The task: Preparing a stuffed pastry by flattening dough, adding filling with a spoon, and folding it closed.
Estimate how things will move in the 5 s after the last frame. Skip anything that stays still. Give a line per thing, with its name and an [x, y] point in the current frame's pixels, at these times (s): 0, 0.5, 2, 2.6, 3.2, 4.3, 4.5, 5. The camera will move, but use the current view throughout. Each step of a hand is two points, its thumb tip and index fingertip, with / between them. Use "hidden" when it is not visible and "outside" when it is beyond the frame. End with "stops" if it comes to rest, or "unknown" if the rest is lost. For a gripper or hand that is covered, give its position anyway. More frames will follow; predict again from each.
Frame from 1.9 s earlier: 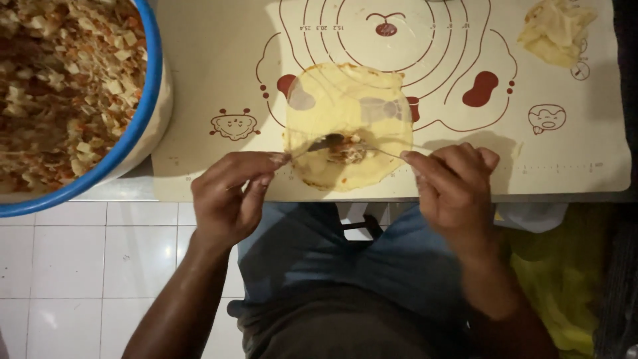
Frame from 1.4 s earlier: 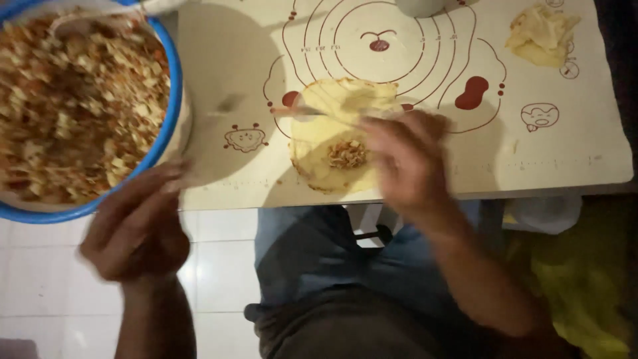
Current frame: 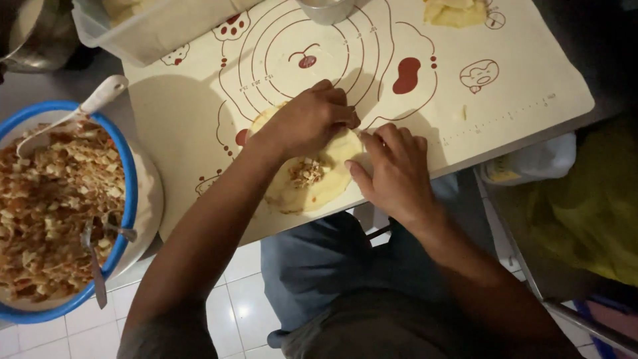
thin yellow pastry wrapper: [309, 168] [298, 171] [288, 152] [289, 149] [298, 151] stops
left hand: [349, 132]/[351, 129] [320, 129]/[328, 130] [252, 154]/[245, 150] [248, 149]/[244, 147] [276, 123]/[273, 108] [200, 67]/[188, 52] [205, 83]/[192, 70] [223, 87]/[217, 94]
right hand: [349, 167]/[362, 135] [333, 176]/[343, 171] [285, 219]/[281, 205] [277, 208]/[279, 210] [302, 185]/[299, 185] [317, 155]/[318, 149] [314, 140]/[319, 139] [312, 141]/[329, 143]

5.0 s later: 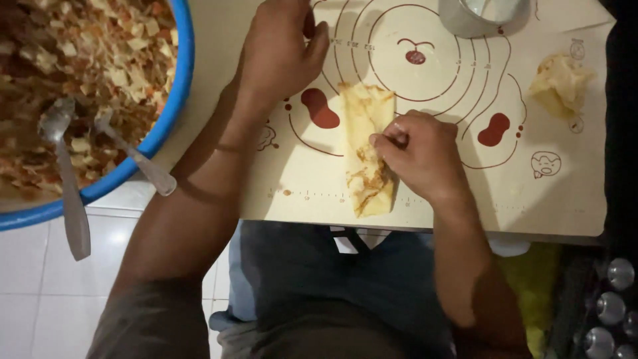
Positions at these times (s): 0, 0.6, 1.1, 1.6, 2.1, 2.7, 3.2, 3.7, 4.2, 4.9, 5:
left hand: [323, 24]/[311, 27] [331, 47]/[342, 23] [336, 74]/[351, 61] [339, 58]/[353, 43] [330, 52]/[359, 31] [322, 25]/outside [320, 26]/outside [320, 23]/outside [327, 18]/outside [337, 208]/[354, 198] [342, 221]/[352, 215]
right hand: [379, 139]/[401, 153] [381, 142]/[399, 154] [389, 128]/[402, 141] [436, 96]/[412, 79] [476, 54]/[473, 30] [466, 128]/[422, 85] [441, 105]/[384, 103] [419, 103]/[355, 104] [397, 79]/[330, 86] [414, 220]/[413, 206] [396, 222]/[394, 213]

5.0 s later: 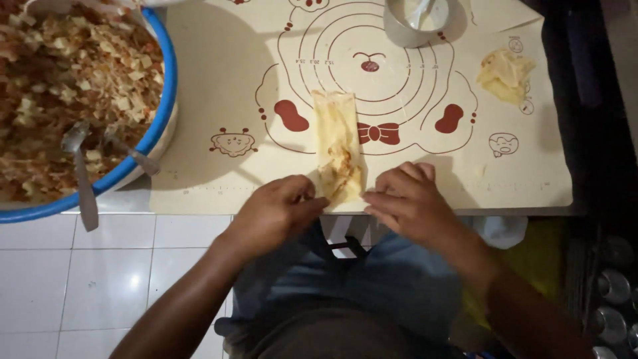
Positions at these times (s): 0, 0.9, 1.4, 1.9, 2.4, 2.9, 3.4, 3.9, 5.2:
thin yellow pastry wrapper: [338, 152] [337, 134] [336, 131] [338, 130] [337, 133] [336, 135] [337, 133] [336, 120] [341, 117]
left hand: [315, 208]/[322, 202] [328, 146]/[322, 146] [326, 147]/[323, 144] [332, 155]/[338, 144] [336, 131]/[334, 129] [327, 159]/[334, 131] [328, 158]/[331, 137] [330, 135]/[324, 122] [329, 129]/[338, 118]
right hand: [367, 207]/[363, 199] [360, 148]/[360, 142] [342, 168]/[344, 153] [350, 153]/[344, 146] [341, 154]/[342, 129] [344, 158]/[343, 129] [344, 155]/[343, 136] [344, 134]/[345, 113] [348, 127]/[340, 114]

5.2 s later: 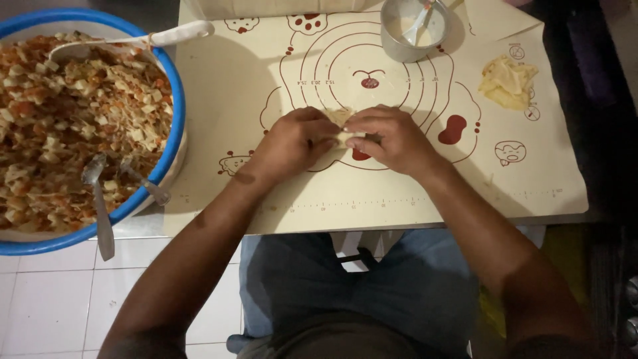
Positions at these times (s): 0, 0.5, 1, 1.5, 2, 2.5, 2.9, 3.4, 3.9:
thin yellow pastry wrapper: [344, 133] [341, 129] [338, 116] [336, 103] [340, 100] [331, 106] [336, 93] [333, 84] outside
left hand: [332, 145]/[341, 134] [333, 144]/[337, 123] [325, 134]/[335, 106] [324, 127]/[332, 79] [319, 99]/[329, 70] [285, 67]/[283, 36] [277, 61]/[271, 27] [268, 59]/[257, 26] [287, 67]/[281, 41]
right hand: [350, 142]/[342, 130] [343, 137]/[339, 119] [351, 124]/[342, 108] [346, 128]/[339, 76] [345, 121]/[342, 78] [334, 114]/[318, 93] [327, 90]/[325, 81] [318, 93]/[315, 91] outside

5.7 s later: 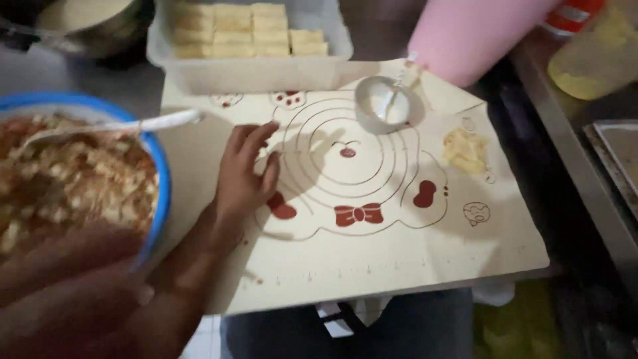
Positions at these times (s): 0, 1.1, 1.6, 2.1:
right hand: [516, 258]/[522, 244] outside outside outside

